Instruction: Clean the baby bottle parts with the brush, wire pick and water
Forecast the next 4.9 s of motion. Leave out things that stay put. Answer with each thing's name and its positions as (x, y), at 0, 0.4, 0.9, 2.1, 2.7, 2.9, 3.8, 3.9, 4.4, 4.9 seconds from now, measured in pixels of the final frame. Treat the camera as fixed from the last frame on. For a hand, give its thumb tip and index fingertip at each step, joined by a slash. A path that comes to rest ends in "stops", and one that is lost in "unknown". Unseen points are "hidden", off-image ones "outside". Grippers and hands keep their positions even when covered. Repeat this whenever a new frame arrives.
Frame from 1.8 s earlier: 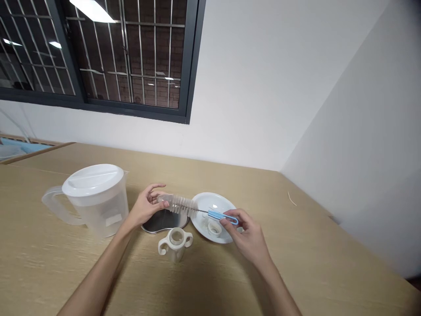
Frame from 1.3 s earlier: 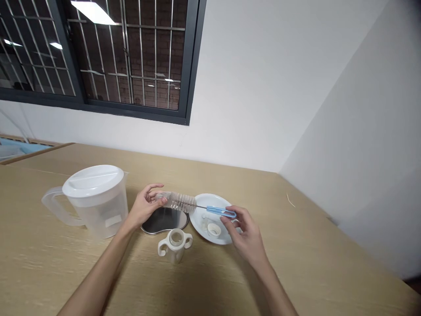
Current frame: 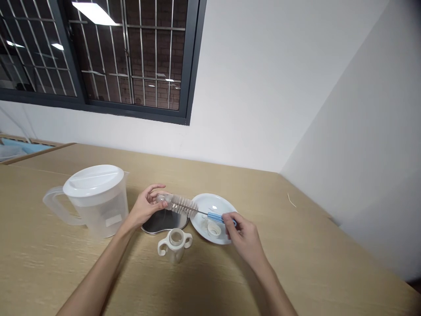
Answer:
bottle brush with blue handle: (199, 212) (199, 209) (199, 213) (223, 201) (222, 204) (223, 204) (249, 190) (252, 190) (262, 191) (262, 191)
clear plastic bottle cap: (162, 201) (160, 198) (162, 202) (157, 203) (157, 214) (156, 215) (158, 221) stops
left hand: (167, 203)/(164, 187) (166, 200)/(163, 184) (167, 206)/(164, 185) (166, 207)/(161, 192) (163, 212)/(162, 201) (163, 213)/(162, 201) (166, 192)/(167, 193) (176, 192)/(174, 199) (212, 227)/(223, 224) (214, 236)/(225, 231)
right hand: (223, 216)/(221, 221) (223, 220)/(220, 212) (225, 217)/(222, 229) (247, 204)/(241, 219) (248, 204)/(244, 224) (248, 204)/(242, 220) (277, 203)/(267, 210) (281, 204)/(270, 211) (290, 205)/(277, 214) (293, 206)/(278, 214)

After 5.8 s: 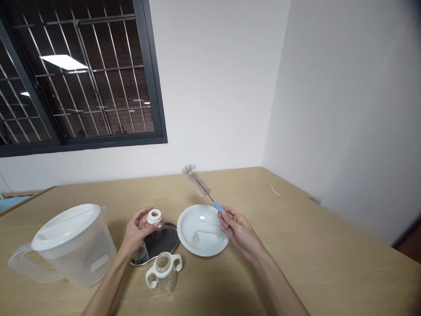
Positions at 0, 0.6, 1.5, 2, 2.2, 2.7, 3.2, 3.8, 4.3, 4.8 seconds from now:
bottle brush with blue handle: (210, 197) (191, 215) (185, 220) (189, 217) (184, 221) (187, 218) stops
left hand: (158, 223)/(152, 210) (157, 226)/(145, 215) (158, 228)/(145, 216) (155, 226)/(143, 216) (156, 227)/(145, 216) (157, 228)/(147, 216) (151, 223)/(146, 214) (149, 222)/(146, 214) (152, 226)/(146, 213) (152, 226)/(143, 215)
right hand: (222, 212)/(219, 210) (203, 224)/(203, 219) (199, 229)/(198, 223) (201, 226)/(201, 221) (198, 229)/(197, 224) (200, 226)/(199, 222) stops

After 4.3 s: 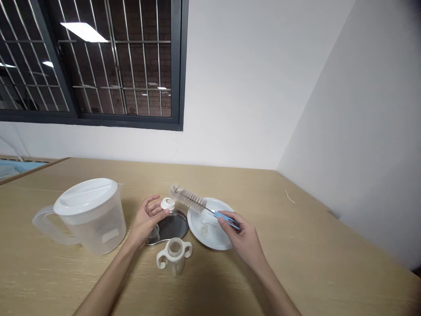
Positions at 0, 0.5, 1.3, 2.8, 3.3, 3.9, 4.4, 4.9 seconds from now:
left hand: (167, 210)/(159, 197) (167, 210)/(156, 197) (170, 214)/(159, 198) (160, 201)/(163, 201) (161, 203)/(165, 201) (169, 214)/(167, 202) (167, 211)/(166, 200) (166, 209)/(168, 200)

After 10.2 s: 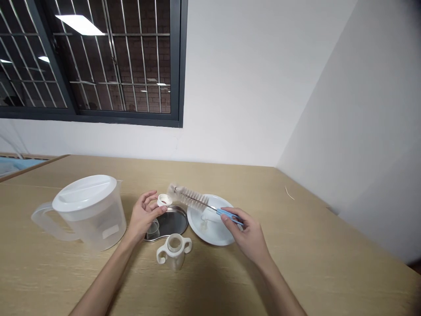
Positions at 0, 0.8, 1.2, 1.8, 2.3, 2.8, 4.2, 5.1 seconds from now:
left hand: (165, 207)/(156, 192) (166, 207)/(156, 193) (161, 202)/(156, 191) (165, 204)/(163, 195) (167, 209)/(164, 196) (162, 206)/(162, 197) (166, 209)/(164, 195) (165, 207)/(165, 195)

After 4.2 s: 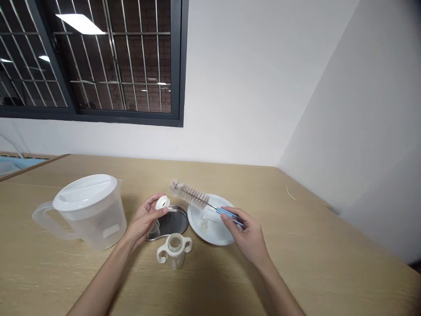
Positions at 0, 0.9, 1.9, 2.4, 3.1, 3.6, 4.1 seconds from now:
left hand: (167, 209)/(165, 195) (166, 207)/(166, 194) (165, 206)/(167, 194) (161, 201)/(161, 192) stops

